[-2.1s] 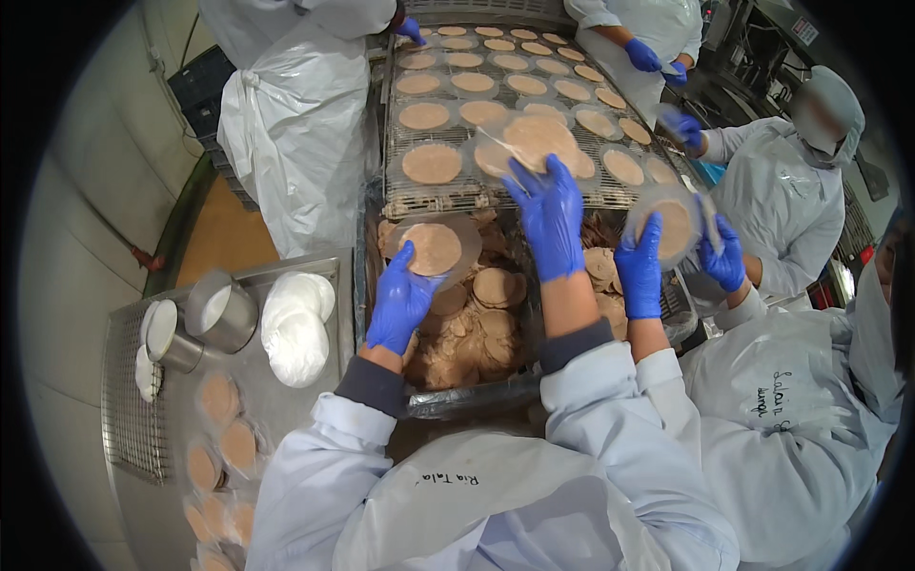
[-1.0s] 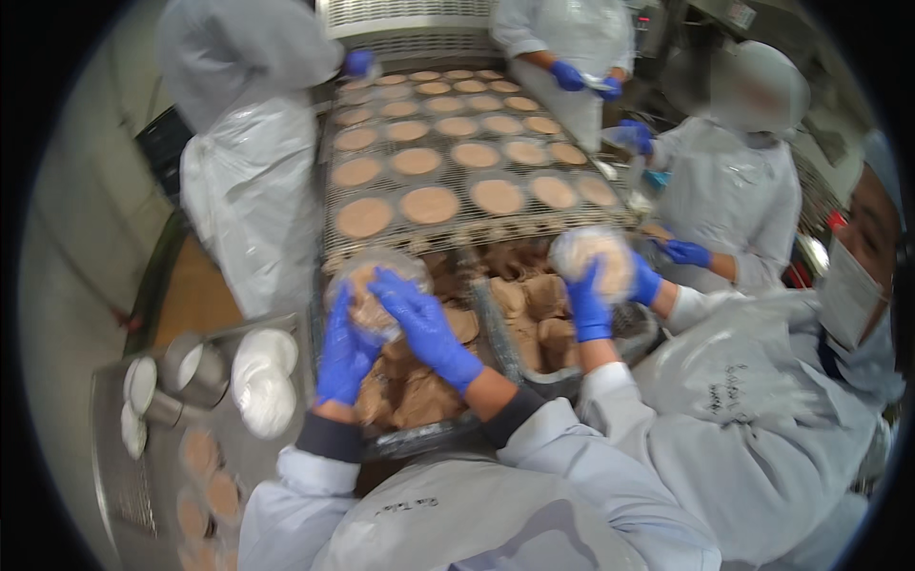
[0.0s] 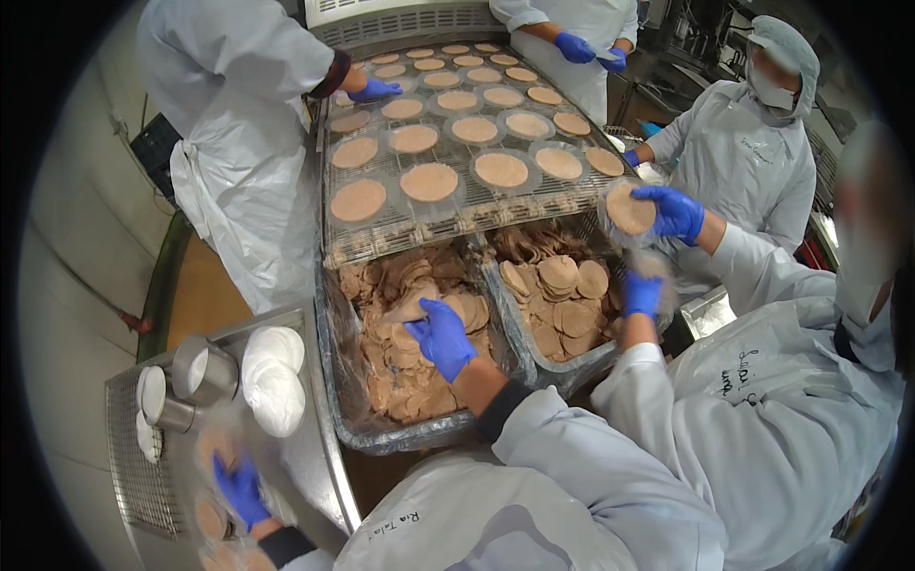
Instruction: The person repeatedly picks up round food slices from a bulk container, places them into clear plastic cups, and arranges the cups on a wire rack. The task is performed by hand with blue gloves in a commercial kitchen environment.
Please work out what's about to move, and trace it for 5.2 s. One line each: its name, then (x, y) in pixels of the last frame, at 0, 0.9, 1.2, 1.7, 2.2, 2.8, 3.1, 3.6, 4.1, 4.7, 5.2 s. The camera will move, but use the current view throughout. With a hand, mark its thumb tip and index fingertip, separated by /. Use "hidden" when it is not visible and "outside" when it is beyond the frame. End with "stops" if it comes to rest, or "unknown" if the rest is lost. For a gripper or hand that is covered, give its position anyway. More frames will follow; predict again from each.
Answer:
patty stack on clear film: (415, 304) (389, 259) (250, 413) (410, 281) (531, 248) (282, 372) hidden hidden hidden hidden hidden
round patty on clear film: (357, 200) (338, 268) hidden hidden hidden hidden hidden hidden hidden hidden hidden
round patty on clear film: hidden (336, 219) (336, 219) (336, 219) (372, 261) hidden hidden hidden hidden hidden hidden
patty stack on clear film: hidden hidden hidden hidden (352, 213) (352, 213) (352, 213) (364, 296) (361, 282) (331, 289) (333, 272)
round patty on clear film: hidden hidden hidden hidden hidden (421, 204) (421, 204) (446, 206) hidden hidden hidden
left hand: (218, 460)/(222, 446) (364, 284)/(362, 270) (340, 333)/(331, 322) (262, 391)/(258, 382) (344, 268)/(359, 251) (274, 382)/(281, 364) (208, 509)/(197, 507) (356, 298)/(367, 285) (315, 274)/(348, 260) (332, 290)/(352, 278) (319, 260)/(356, 248)
right hand: (424, 292)/(422, 286) (447, 235)/(427, 230) (395, 322)/(388, 298) (430, 280)/(417, 274) (472, 242)/(470, 235) (376, 268)/(373, 266) (419, 217)/(405, 238) (450, 218)/(441, 215) (461, 238)/(436, 240) (460, 185)/(443, 174) (471, 225)/(461, 224)

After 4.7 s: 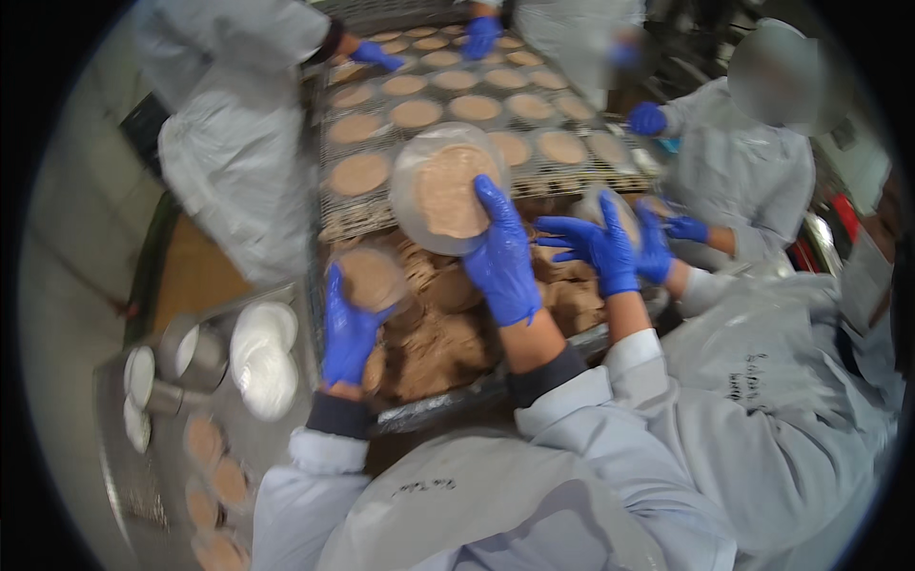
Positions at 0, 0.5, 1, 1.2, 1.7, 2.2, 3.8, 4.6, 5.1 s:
patty stack on clear film: (367, 278) (363, 260) (244, 369) (189, 512) hidden hidden hidden hidden hidden
patty stack on clear film: hidden (444, 179) (480, 212) (442, 257) (406, 265) (464, 253) (235, 480) hidden hidden
round patty on clear film: hidden hidden hidden (336, 198) (336, 198) (365, 243) hidden hidden hidden
patty stack on clear film: hidden hidden hidden hidden hidden hidden hidden (355, 284) (300, 300)
left hand: (345, 275)/(362, 263) (330, 244)/(365, 232) (294, 330)/(303, 313) (206, 527)/(203, 513) (269, 375)/(272, 372) (346, 244)/(360, 222) (232, 492)/(235, 470) (336, 287)/(348, 273) (262, 302)/(293, 283)
right hand: (483, 183)/(463, 169) (481, 217)/(468, 214) (473, 219)/(469, 206) (453, 249)/(445, 244) (432, 238)/(405, 242) (477, 256)/(468, 246) (315, 262)/(314, 263) (458, 202)/(452, 192) (391, 219)/(375, 212)

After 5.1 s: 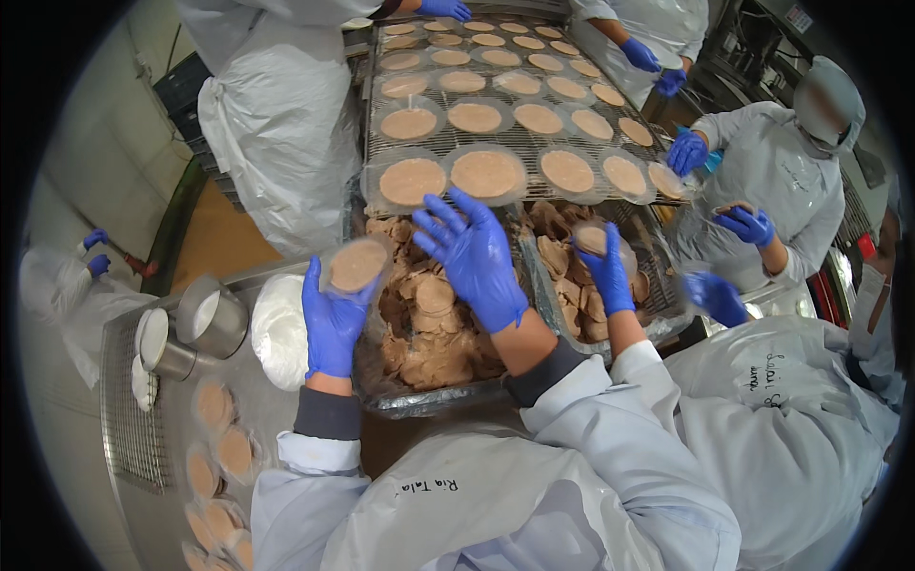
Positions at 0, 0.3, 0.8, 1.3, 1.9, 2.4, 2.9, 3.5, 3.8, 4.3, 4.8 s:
patty stack on clear film: (356, 266) (415, 202) (352, 264) (398, 215) (208, 391) hidden hidden hidden hidden hidden hidden
round patty on clear film: (486, 173) (491, 196) (415, 145) hidden hidden hidden hidden hidden hidden hidden hidden
patty stack on clear film: hidden hidden hidden (480, 177) (479, 254) (470, 221) (445, 245) (468, 222) (514, 173) (382, 247) (243, 440)
round patty on clear film: hidden hidden hidden hidden hidden hidden (413, 129) (413, 129) (433, 175) hidden hidden
left hand: (316, 260)/(351, 247) (392, 200)/(405, 192) (316, 268)/(344, 248) (379, 203)/(400, 196) (225, 418)/(206, 408) (298, 276)/(310, 263) (418, 265)/(402, 246) (297, 297)/(303, 285) (428, 201)/(433, 187) (357, 258)/(366, 243) (234, 379)/(227, 365)
right hand: (468, 200)/(449, 191) (531, 210)/(488, 206) (404, 159)/(438, 117) (520, 213)/(491, 214) (483, 245)/(469, 241) (504, 204)/(479, 200) (480, 243)/(469, 223) (485, 210)/(471, 204) (526, 176)/(515, 177) (403, 227)/(399, 212) (516, 147)/(487, 175)

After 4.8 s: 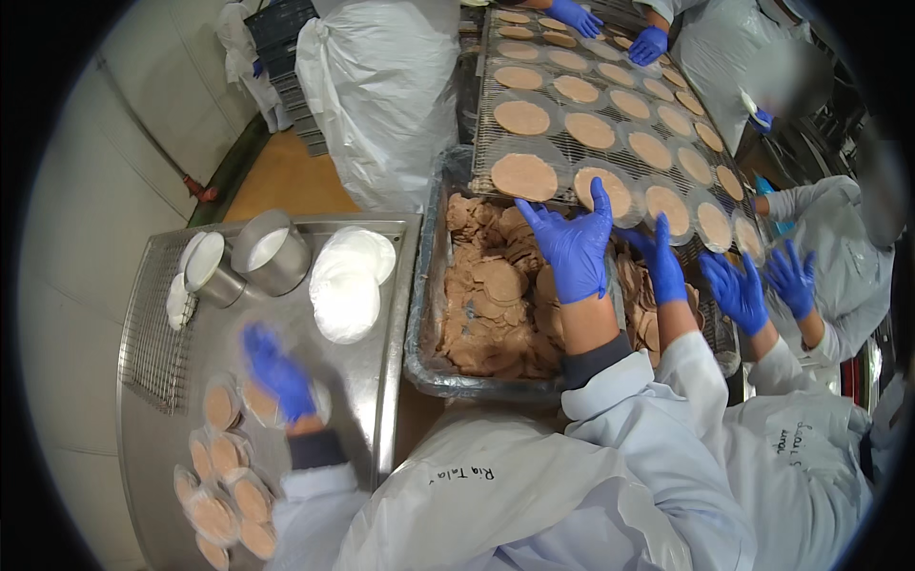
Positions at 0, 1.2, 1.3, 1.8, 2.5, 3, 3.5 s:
patty stack on clear film: (523, 176) (506, 205) (514, 194) (408, 251) (531, 184) (208, 403) (220, 425)
round patty on clear film: hidden (596, 189) (588, 228) (525, 147) hidden hidden hidden
patty stack on clear film: hidden hidden hidden hidden (632, 211) (516, 251) (599, 162)
left hand: (275, 342)/(270, 326) (481, 180)/(500, 177) (508, 194)/(513, 185) (384, 246)/(404, 235) (541, 213)/(531, 192) (216, 398)/(222, 389) (392, 222)/(416, 222)
right hand: (601, 184)/(564, 199) (621, 224)/(596, 209) (626, 226)/(595, 213) (499, 166)/(530, 130) (663, 214)/(620, 217) (535, 252)/(513, 250) (586, 194)/(617, 151)

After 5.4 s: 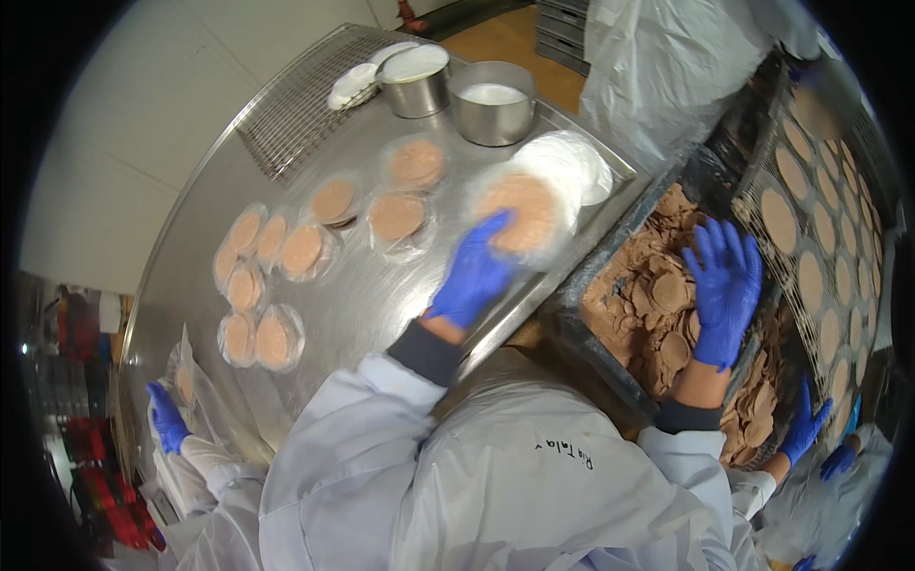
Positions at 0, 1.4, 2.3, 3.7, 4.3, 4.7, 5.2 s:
patty stack on clear film: hidden (719, 232) (630, 214) hidden hidden hidden hidden
patty stack on clear film: hidden hidden hidden (729, 289) (768, 318) hidden hidden
patty stack on clear film: hidden hidden hidden (761, 229) (751, 247) (682, 234) (724, 246)
round patty on clear film: hidden hidden hidden hidden (842, 292) (842, 292) (818, 308)
left hand: (509, 221)/(520, 210) (718, 194)/(729, 211) (622, 192)/(630, 194) (551, 201)/(557, 201) (739, 226)/(747, 229) (663, 197)/(681, 212) (707, 234)/(710, 231)
right hand: (748, 243)/(722, 222) (811, 328)/(800, 298) (723, 229)/(722, 212) (767, 311)/(746, 278) (780, 328)/(775, 308) (796, 319)/(788, 311) (809, 324)/(802, 303)

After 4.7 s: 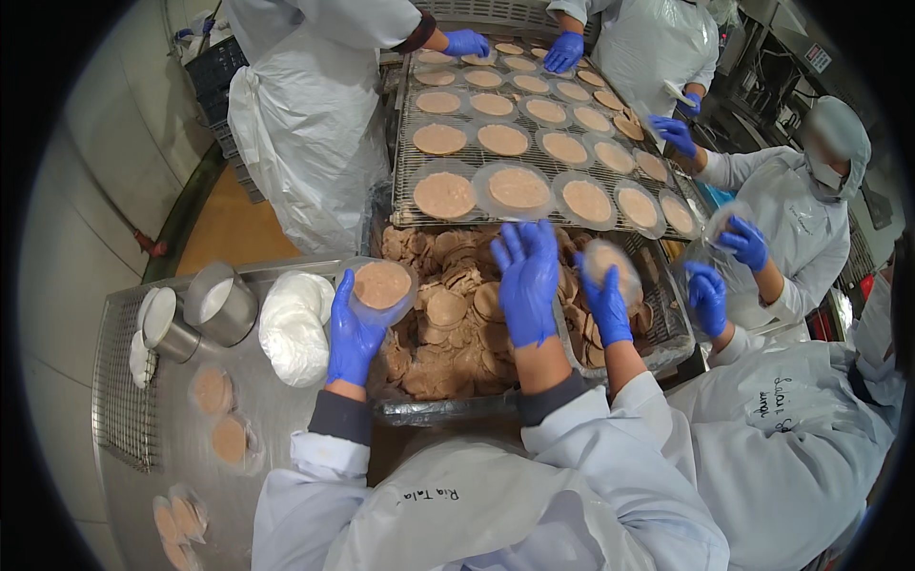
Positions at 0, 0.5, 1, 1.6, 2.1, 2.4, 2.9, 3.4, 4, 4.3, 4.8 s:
patty stack on clear film: (380, 284) (414, 258) (245, 399) (196, 485) hidden hidden hidden hidden hidden hidden hidden
round patty on clear film: (518, 188) (504, 221) hidden hidden hidden hidden hidden hidden hidden hidden hidden
patty stack on clear film: hidden hidden (431, 184) (444, 221) (386, 274) (419, 234) (366, 272) (370, 287) (330, 291) (189, 486) hidden
round patty on clear film: hidden hidden (498, 185) (517, 214) hidden hidden hidden hidden hidden hidden hidden
round patty on clear film: hidden hidden hidden hidden (518, 189) (518, 189) (534, 163) (449, 182) hidden hidden hidden
round patty on clear film: hidden hidden hidden hidden hidden hidden hidden (519, 185) (528, 236) (453, 248) (516, 223)
left hand: (351, 272)/(379, 262) (407, 256)/(414, 248) (249, 399)/(253, 383) (435, 216)/(443, 206) (358, 257)/(386, 252) (390, 209)/(416, 207) (351, 269)/(365, 258) (341, 273)/(368, 264) (353, 321)/(333, 289) (232, 395)/(232, 386) (362, 256)/(362, 242)
right hand: (532, 227)/(532, 223) (546, 216)/(533, 206) (401, 251)/(389, 243) (525, 230)/(511, 234) (497, 218)/(478, 211) (549, 218)/(525, 209) (573, 154)/(548, 135) (464, 240)/(447, 237) (545, 241)/(533, 228) (476, 243)/(460, 234) (556, 206)/(524, 195)

